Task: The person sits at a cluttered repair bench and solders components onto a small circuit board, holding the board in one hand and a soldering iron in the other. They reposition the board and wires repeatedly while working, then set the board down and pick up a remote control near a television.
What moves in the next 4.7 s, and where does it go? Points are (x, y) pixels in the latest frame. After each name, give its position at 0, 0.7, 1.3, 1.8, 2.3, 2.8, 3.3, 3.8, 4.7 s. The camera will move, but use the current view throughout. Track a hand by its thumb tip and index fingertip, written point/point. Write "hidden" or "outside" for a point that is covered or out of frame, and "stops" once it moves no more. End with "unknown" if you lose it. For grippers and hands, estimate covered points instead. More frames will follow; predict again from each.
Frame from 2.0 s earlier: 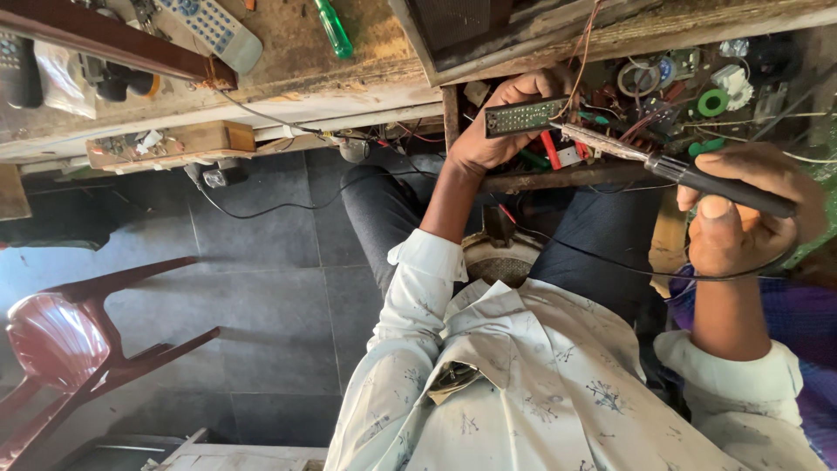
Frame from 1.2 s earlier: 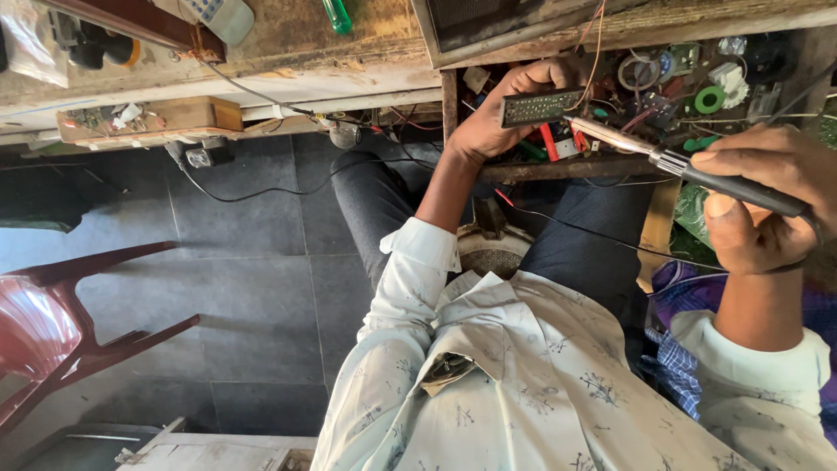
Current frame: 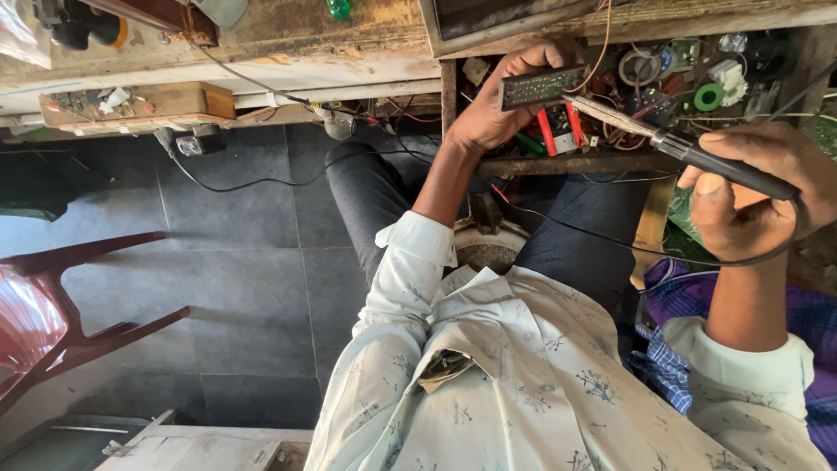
soldering iron with black handle: (671, 143) (679, 127) (686, 121) (699, 111) (703, 95) (704, 97) (700, 115) (825, 119) (763, 60)
small dark rectangular circuit board: (541, 88) (543, 82) (546, 81) (551, 84) (553, 84) (558, 89) (557, 96) (627, 113) (652, 95)
thin orange and red wires: (607, 39) (606, 41) (604, 40) (604, 41) (605, 38) (606, 36) (602, 41) (624, 20) (648, 24)
left hand: (534, 82)/(560, 74) (535, 83)/(560, 52) (549, 82)/(557, 73) (539, 104)/(564, 80) (539, 102)/(564, 64) (539, 107)/(566, 81) (554, 91)/(563, 84) (603, 107)/(602, 86) (621, 103)/(626, 72)
right hand: (703, 167)/(716, 139) (716, 154)/(730, 125) (721, 142)/(732, 119) (739, 124)/(742, 108) (753, 101)/(750, 89) (749, 108)/(750, 96) (732, 133)/(736, 106) (743, 177)/(782, 130) (642, 117)/(725, 85)

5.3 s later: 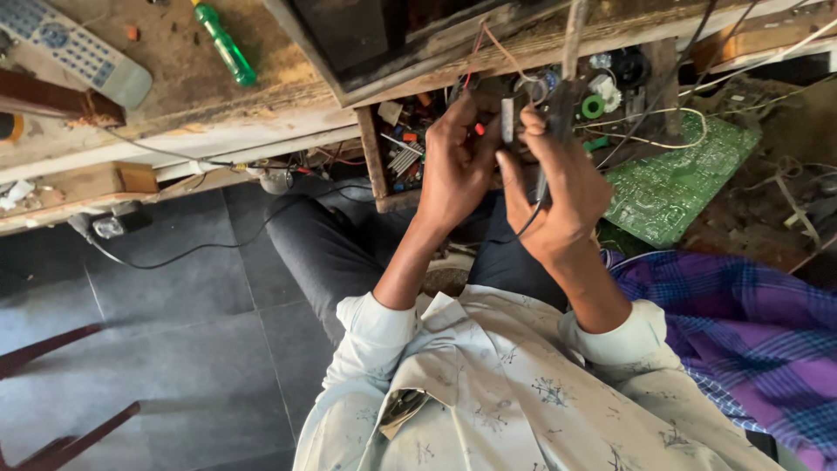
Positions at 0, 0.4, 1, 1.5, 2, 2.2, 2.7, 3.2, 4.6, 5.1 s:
soldering iron with black handle: (564, 98) (756, 88) (669, 154) (600, 206) (553, 214) (549, 203) (547, 204) (551, 199) (548, 199) (545, 194)
small dark rectangular circuit board: (510, 120) (481, 143) (485, 144) (485, 145) (483, 146) (478, 146) (475, 147) stops
thin orange and red wires: (505, 55) (488, 66) (489, 68) (488, 70) (485, 79) (481, 81) stops
left hand: (499, 122)/(502, 109) (480, 127)/(488, 107) (487, 138)/(488, 111) (478, 133)/(488, 112) (477, 132)/(487, 118) (472, 132)/(480, 115) (470, 134)/(479, 114) (470, 130)/(480, 115) (470, 130)/(481, 112) (467, 128)/(471, 111)
right hand: (501, 150)/(529, 124) (764, 134)/(788, 96) (732, 66)/(724, 72) (636, 232)/(641, 205) (559, 230)/(579, 211) (560, 225)/(577, 205) (559, 228)/(575, 208) (561, 224)/(575, 201) (560, 222)/(572, 204) (560, 217)/(567, 202)

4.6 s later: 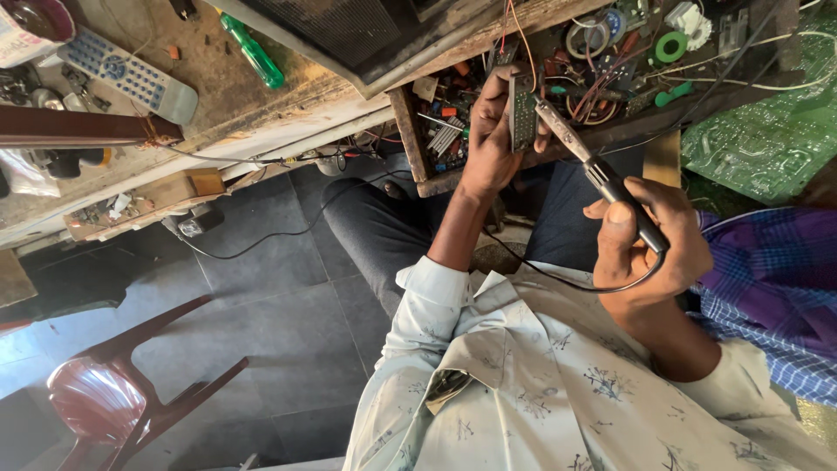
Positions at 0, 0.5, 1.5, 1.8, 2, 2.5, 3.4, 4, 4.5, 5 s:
soldering iron with black handle: (602, 175) (599, 169) (597, 173) (606, 168) (610, 167) (731, 96) (700, 30) (700, 60) (733, 73) (782, 74)
small dark rectangular circuit board: (522, 113) (517, 109) (513, 113) (516, 112) (514, 115) (535, 114) (511, 114) (219, 61) (214, 76) (214, 76)
thin orange and red wires: (524, 42) (521, 41) (514, 44) (515, 41) (516, 44) (515, 28) (532, 26) (552, 20) (547, 44) (525, 31)
left hand: (514, 97)/(526, 74) (511, 95)/(515, 74) (509, 99)/(518, 74) (510, 95)/(527, 75) (503, 94)/(525, 81) (516, 99)/(533, 89) (522, 131)/(494, 90) (220, 68)/(181, 60) (444, 126)/(455, 101) (557, 116)/(563, 91)
right hand: (615, 203)/(632, 180) (617, 196)/(627, 176) (615, 202)/(629, 177) (625, 194)/(638, 171) (634, 190)/(640, 175) (653, 161)/(687, 119) (555, 82)/(621, 60) (580, 93)/(646, 62) (576, 122)/(644, 109) (596, 123)/(668, 116)

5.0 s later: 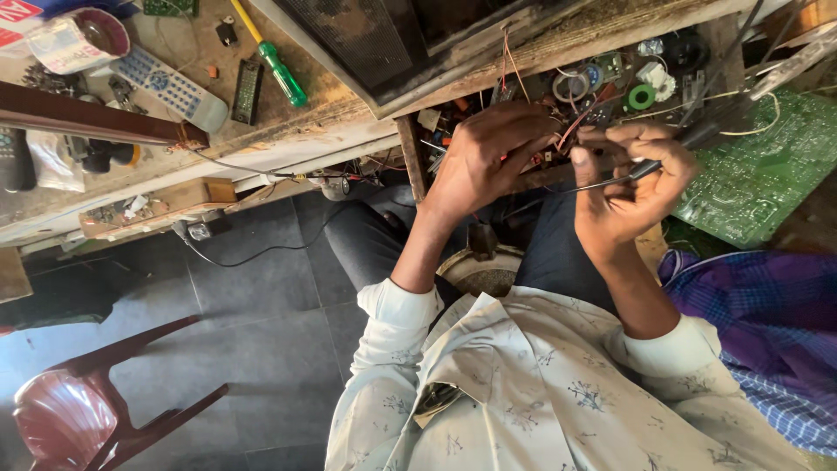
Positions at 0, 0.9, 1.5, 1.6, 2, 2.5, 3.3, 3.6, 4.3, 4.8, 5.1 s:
soldering iron with black handle: (726, 115) (769, 103) (798, 95) (754, 95) (700, 112) (694, 118) hidden hidden (672, 129) (698, 122) (701, 109)
small green circuit board in black frame: hidden hidden hidden hidden hidden hidden hidden hidden (567, 130) (591, 114) (586, 105)
small round flux tin: hidden hidden (650, 102) (609, 118) (588, 126) (586, 127) hidden hidden hidden hidden hidden
thin orange and red wires: (517, 72) (504, 62) (514, 66) (515, 66) (512, 63) (512, 64) (502, 55) (500, 59) (509, 55) (520, 64) (519, 61)
left hand: (543, 145)/(548, 124) (541, 126)/(541, 111) (556, 129)/(555, 115) (557, 131)/(558, 117) (554, 131)/(555, 114) (558, 127)/(558, 109) (503, 117)/(502, 106) (512, 105)/(508, 92) (545, 97)/(541, 84) (545, 125)/(548, 105) (552, 127)/(556, 118)
right hand: (576, 152)/(637, 147) outside (632, 128)/(721, 102) (584, 145)/(657, 128) (571, 151)/(623, 141) (570, 153)/(615, 148) unknown

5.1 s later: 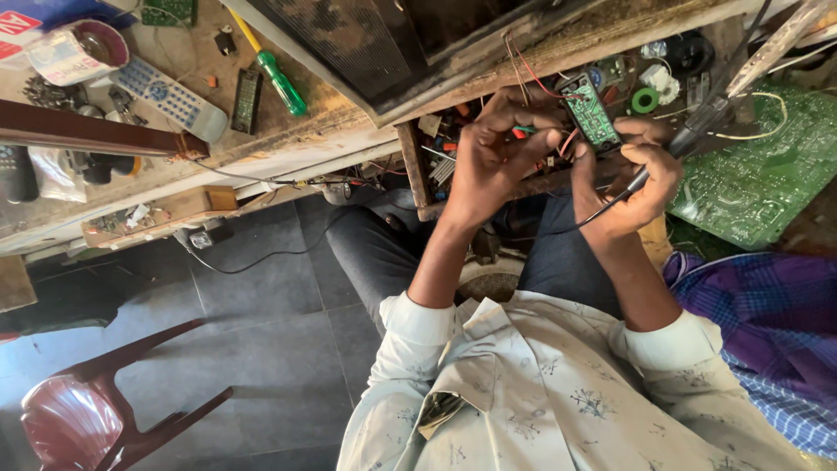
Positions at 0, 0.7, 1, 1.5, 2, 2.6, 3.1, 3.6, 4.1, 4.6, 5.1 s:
soldering iron with black handle: (706, 115) (705, 105) (704, 100) (699, 101) (702, 97) (701, 97) (699, 96) (700, 96) (702, 94) (702, 92) (708, 82)
left hand: (554, 134)/(558, 125) (562, 130)/(560, 120) (565, 127)/(565, 110) (565, 128)/(563, 113) (560, 128)/(562, 112) (559, 126)/(561, 114) (561, 127)/(561, 113) (559, 126)/(561, 115) (557, 122)/(557, 111) (536, 105)/(532, 90) (543, 96)/(541, 84)
right hand: (580, 147)/(632, 148) (577, 148)/(639, 139) (577, 146)/(638, 137) (579, 144)/(639, 138) (581, 147)/(642, 137) (580, 146)/(639, 139) (580, 147)/(639, 140) (581, 145)/(639, 138) (583, 146)/(641, 138) (584, 143)/(643, 133) (581, 137)/(642, 126)

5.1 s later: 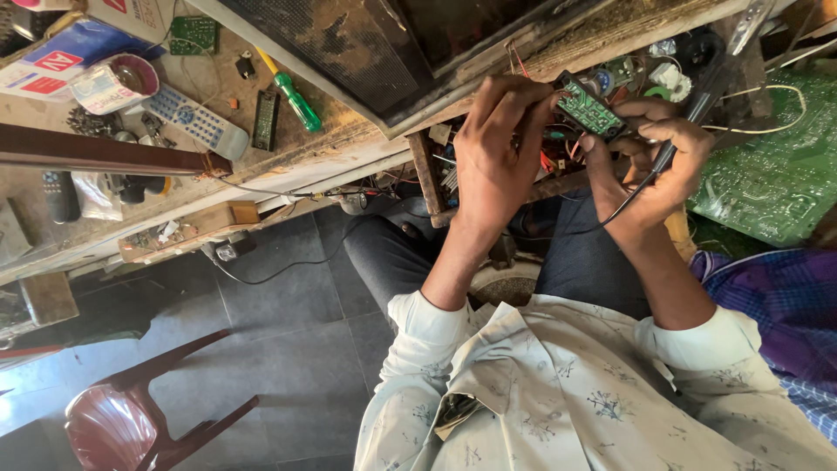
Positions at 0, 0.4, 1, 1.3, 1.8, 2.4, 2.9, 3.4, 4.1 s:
soldering iron with black handle: (715, 79) (708, 80) (697, 78) (695, 75) (688, 75) (680, 76) (737, 111) (658, 197) (624, 187)
small green circuit board in black frame: (587, 107) (583, 113) (576, 115) (573, 113) (571, 112) (571, 110) (569, 107) (573, 107) (577, 108)
left hand: (548, 101)/(545, 90) (548, 104)/(539, 102) (546, 108)/(535, 115) (541, 109)/(534, 114) (542, 107)/(534, 116) (542, 104)/(545, 98) (542, 105)/(538, 101) (542, 106)/(540, 104) (544, 110)/(538, 97)
right hand: (590, 139)/(650, 125) (584, 139)/(645, 126) (580, 142)/(641, 125) (579, 141)/(639, 122) (577, 138)/(630, 122) (574, 135)/(622, 122) (697, 188)/(749, 131) (669, 231)/(668, 198) (634, 214)/(647, 182)

